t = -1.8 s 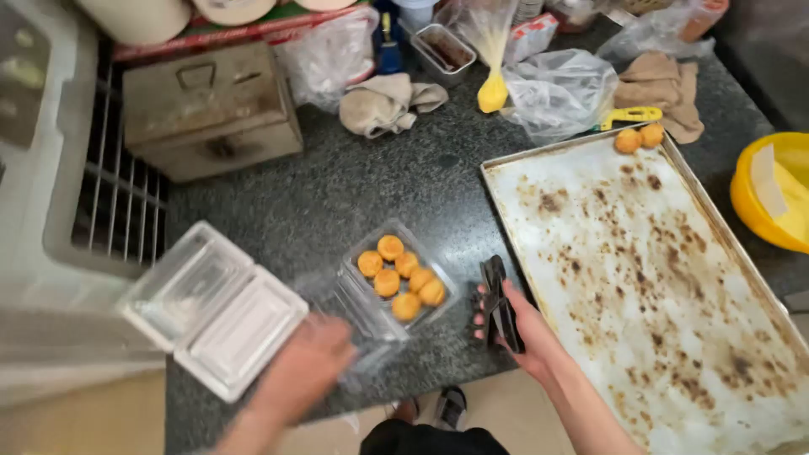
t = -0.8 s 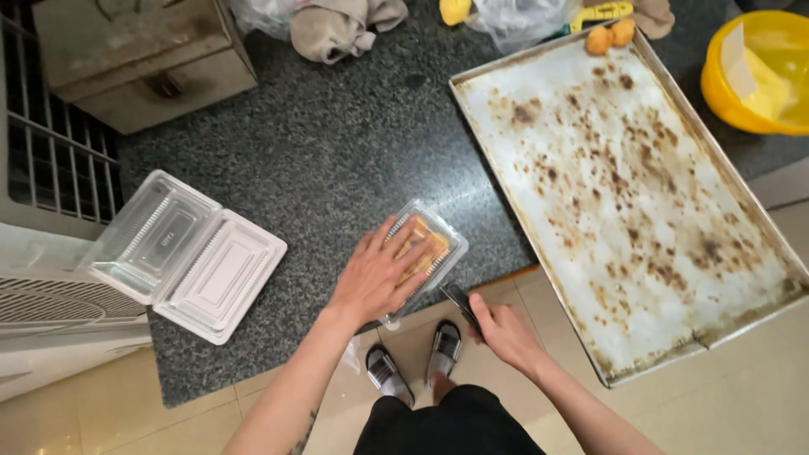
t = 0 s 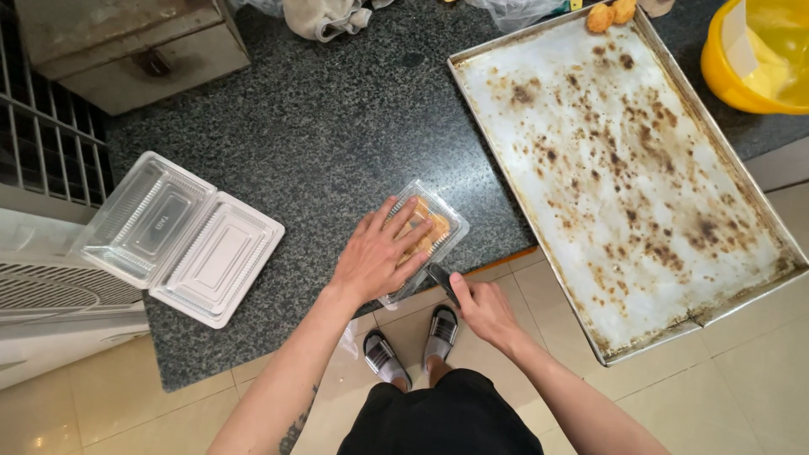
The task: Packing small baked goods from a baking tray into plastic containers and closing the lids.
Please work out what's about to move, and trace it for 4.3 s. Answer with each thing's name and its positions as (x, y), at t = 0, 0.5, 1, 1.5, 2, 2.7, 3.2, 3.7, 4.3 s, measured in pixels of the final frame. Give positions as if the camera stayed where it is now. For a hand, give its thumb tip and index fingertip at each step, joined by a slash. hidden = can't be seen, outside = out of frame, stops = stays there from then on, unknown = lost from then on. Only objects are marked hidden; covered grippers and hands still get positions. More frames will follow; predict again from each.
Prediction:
clear plastic clamshell container: (415, 240) (404, 215) (407, 213) (405, 213) (404, 213) (361, 260) (355, 265) stops
black stapler: (445, 283) (480, 290) (455, 289) (443, 286) (443, 288) (483, 283) (447, 289) (436, 289) (436, 289)
left hand: (425, 257)/(431, 223) (379, 231)/(357, 201) (422, 270)/(423, 277) (420, 271)/(422, 278) (416, 273)/(415, 280) (418, 234)/(419, 229) (429, 258)/(426, 262) (428, 264)/(425, 269) (429, 264)/(425, 270)
right hand: (453, 276)/(461, 315) (493, 270)/(477, 314) (465, 277)/(462, 320) (451, 276)/(455, 319) (449, 278)/(454, 323) (492, 263)/(481, 309) (454, 279)/(462, 315) (446, 281)/(459, 316) (447, 281)/(459, 316)

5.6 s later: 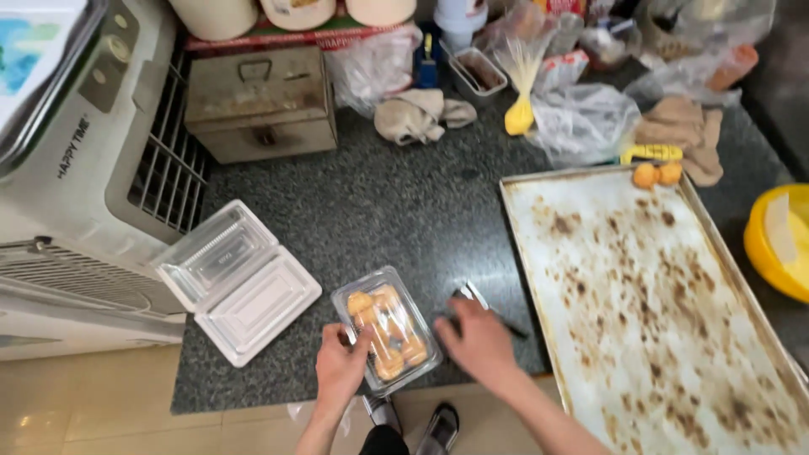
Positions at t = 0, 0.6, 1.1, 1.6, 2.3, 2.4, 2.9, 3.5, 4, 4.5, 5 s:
clear plastic clamshell container: (386, 330) (372, 217) (369, 181) stops
clear plastic clamshell container: hidden hidden hidden (244, 275) (244, 278) (246, 277) (235, 275) (219, 271) (284, 216) (345, 274) (400, 262)
left hand: (368, 329)/(351, 339) (354, 225)/(339, 203) (337, 199)/(333, 183) (302, 324)/(289, 308) (301, 324)/(297, 315) (302, 323)/(298, 315) (277, 299)/(283, 299) (210, 247)/(218, 247) (296, 272)/(296, 261) (354, 287)/(368, 285) (378, 339)/(412, 327)
right hand: (439, 321)/(451, 305) (402, 230)/(408, 218) (400, 205)/(414, 191) (366, 262)/(365, 254) (325, 304)/(324, 298) (321, 307)/(322, 300) (303, 284)/(318, 282) (281, 339)/(281, 305) (353, 288)/(358, 263) (377, 281)/(382, 246) (464, 317)/(484, 280)

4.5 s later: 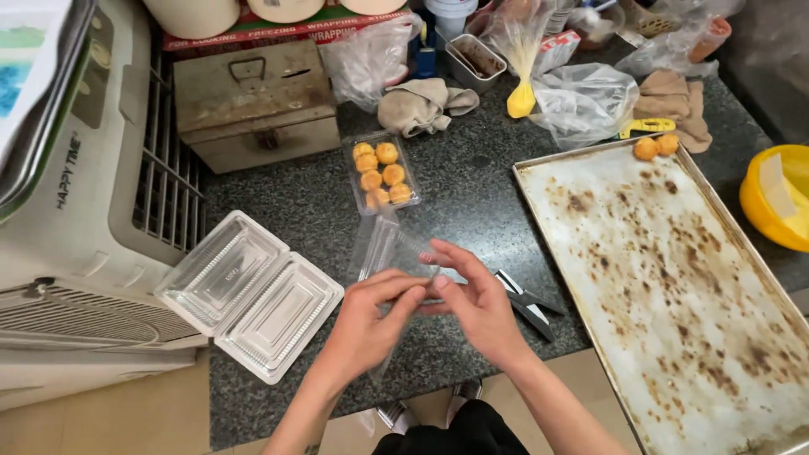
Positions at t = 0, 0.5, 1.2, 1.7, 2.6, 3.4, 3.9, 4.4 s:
black stapler: (527, 305) (509, 292) (545, 282) stops
clear plastic clamshell container: (389, 278) (429, 258) (459, 271) (456, 259) stops
small golden pastry: (646, 149) (646, 149) (646, 149) (646, 149) (639, 158) (442, 245) (436, 255) hidden
small golden pastry: (667, 144) (667, 144) (667, 144) (667, 144) (665, 163) (464, 254) (454, 262) hidden
left hand: (421, 291)/(433, 287) (426, 340)/(462, 323) (529, 303)/(529, 287) (652, 163)/(653, 147) (639, 168)/(643, 140) (442, 259)/(446, 233) (442, 265)/(441, 245) (393, 274)/(380, 241)
right hand: (438, 281)/(433, 245) (500, 305)/(516, 266) (587, 251)/(606, 240) (670, 167)/(683, 156) (661, 160)/(676, 157) (459, 259)/(463, 242) (444, 270)/(456, 253) (406, 227)/(400, 220)

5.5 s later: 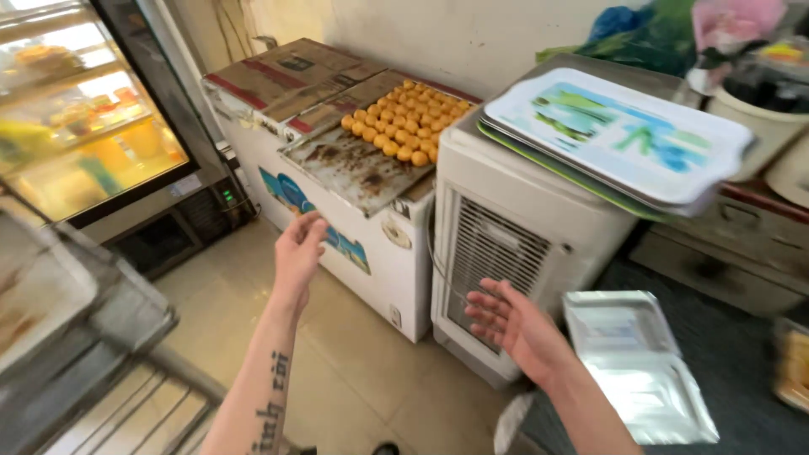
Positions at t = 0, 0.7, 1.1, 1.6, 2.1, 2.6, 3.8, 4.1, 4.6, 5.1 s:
metal baking tray full of pastries: (379, 142) (376, 129) (359, 128) (347, 104) outside outside outside outside outside outside
left hand: (321, 223)/(323, 215) (305, 152)/(311, 166) (298, 154)/(296, 150) (252, 151)/(258, 143) outside outside outside outside outside outside
right hand: (505, 283)/(484, 286) (388, 178)/(405, 198) (403, 171)/(403, 185) (434, 164)/(430, 182) outside outside outside outside outside outside

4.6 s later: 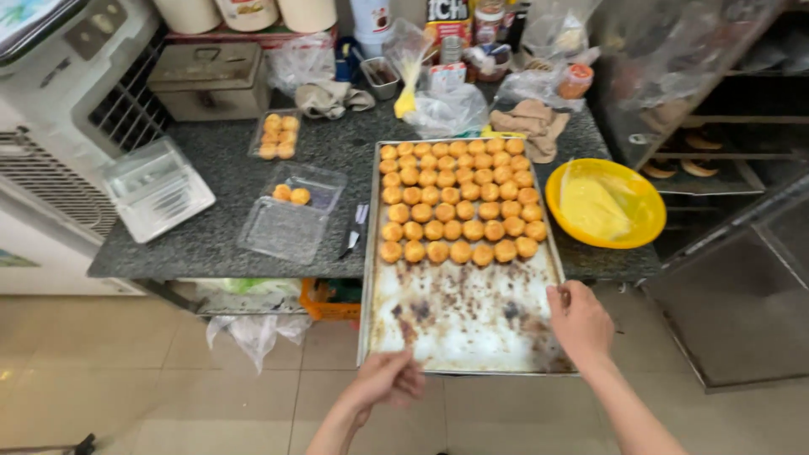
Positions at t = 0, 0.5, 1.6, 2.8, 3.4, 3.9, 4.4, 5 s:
small golden pastry: (391, 233) (391, 233) (391, 233) (310, 166) (309, 176) stops
small golden pastry: (389, 252) (389, 252) (389, 252) (367, 192) (331, 190) stops
small golden pastry: hidden (402, 213) (402, 213) (402, 213) (402, 213) (401, 210) (400, 208) (325, 167)
left hand: (411, 348)/(424, 372) (305, 303)/(301, 258) (300, 191)/(301, 180) (312, 168)/(311, 151) (309, 182)/(307, 171) (347, 175)/(350, 168) (414, 229)/(421, 227) (324, 168)/(326, 155)
right hand: (551, 288)/(558, 300) (316, 233)/(281, 236) (420, 245)/(429, 239) (360, 193)/(378, 185) (318, 190)/(329, 181) (369, 191)/(380, 187) (407, 255)/(424, 252) (391, 240)/(411, 244)

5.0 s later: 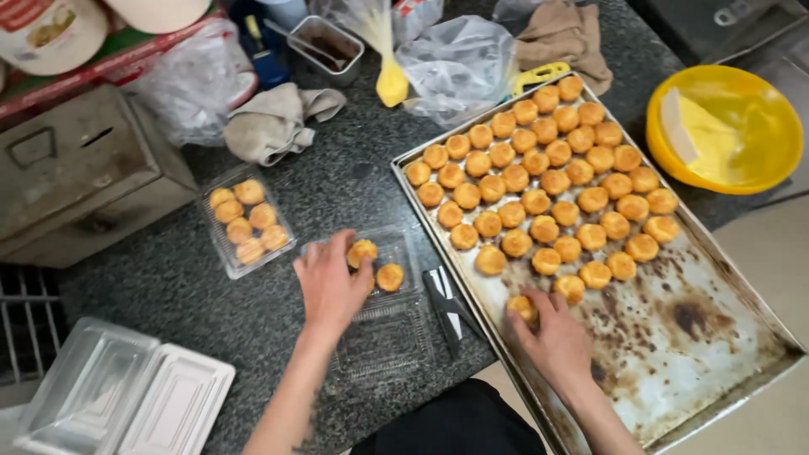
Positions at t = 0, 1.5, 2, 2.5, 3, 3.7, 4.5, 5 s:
black stapler: (446, 310) (446, 310) (446, 310) (446, 310) (446, 310) (446, 310) (427, 357) (430, 410)
clear plastic clamshell container: (373, 303) (373, 303) (373, 303) (373, 303) (373, 303) (368, 305) (291, 394) (322, 367)
small golden pastry: (521, 308) (550, 296) (427, 276) (403, 249) (387, 246) (390, 249) (390, 249) hidden
small golden pastry: (490, 260) (512, 278) (401, 275) (375, 250) (370, 251) (371, 253) (371, 253) hidden
left hand: (366, 259)/(354, 237) (515, 296)/(513, 260) (402, 290)/(401, 254) (375, 268)/(371, 217) (368, 271)/(370, 246) (409, 373)/(393, 356) (216, 391)/(178, 372) (342, 368)/(323, 338)
right hand: (509, 310)/(522, 294) (534, 309)/(550, 279) (419, 294)/(420, 256) (406, 267)/(399, 224) (392, 265)/(392, 248) (428, 276)/(429, 265) (423, 331)/(440, 323) (453, 362)/(425, 397)

